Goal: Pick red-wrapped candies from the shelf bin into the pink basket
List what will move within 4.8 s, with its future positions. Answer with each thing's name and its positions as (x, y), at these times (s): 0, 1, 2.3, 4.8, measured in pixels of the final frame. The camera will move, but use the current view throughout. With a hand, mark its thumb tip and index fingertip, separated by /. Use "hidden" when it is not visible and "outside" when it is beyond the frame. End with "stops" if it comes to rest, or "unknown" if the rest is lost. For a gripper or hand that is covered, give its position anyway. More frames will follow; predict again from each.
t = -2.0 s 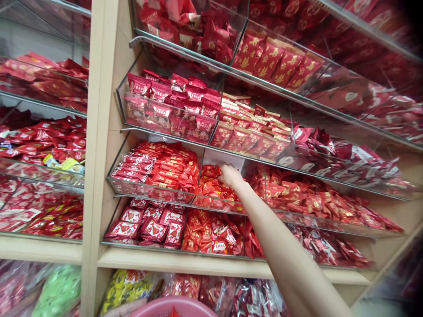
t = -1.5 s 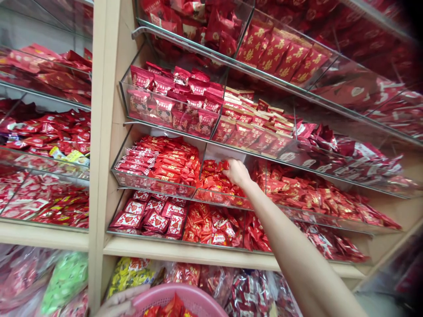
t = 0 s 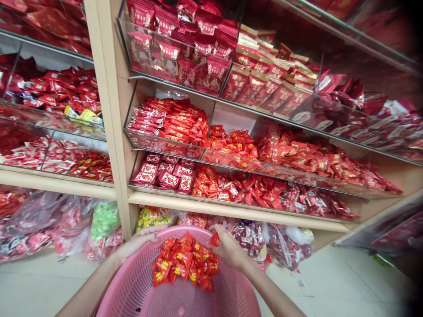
pink plastic basket: (178, 284) (178, 288) (180, 267) (181, 272)
right hand: (215, 248)/(208, 233) (200, 256)/(196, 243) (208, 236)/(202, 229) (237, 160)/(237, 150)

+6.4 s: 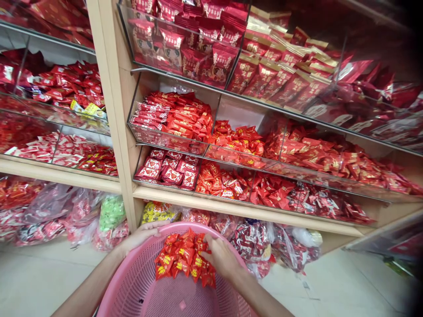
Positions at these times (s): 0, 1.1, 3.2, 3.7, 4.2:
pink plastic basket: (178, 280) (180, 280) hidden hidden (182, 267)
red-wrapped candy: (205, 245) (218, 239) hidden hidden hidden
red-wrapped candy: hidden hidden hidden (266, 142) (210, 230)
right hand: (205, 254)/(204, 243) (224, 246)/(217, 235) (238, 149)/(247, 146) (264, 146)/(271, 140) (215, 236)/(213, 225)

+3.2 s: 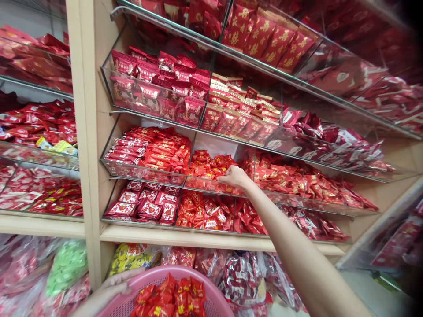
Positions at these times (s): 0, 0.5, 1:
red-wrapped candy: hidden (239, 173) (192, 277)
right hand: (218, 178)/(226, 175) (238, 177)/(243, 171) (198, 284)/(195, 269)

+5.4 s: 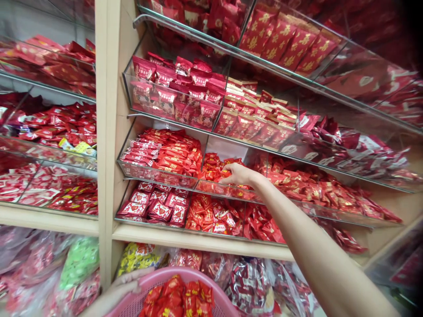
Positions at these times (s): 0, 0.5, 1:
red-wrapped candy: (225, 173) (242, 193) (171, 299)
right hand: (220, 184)/(225, 178) (235, 200)/(235, 193) outside/(167, 302)

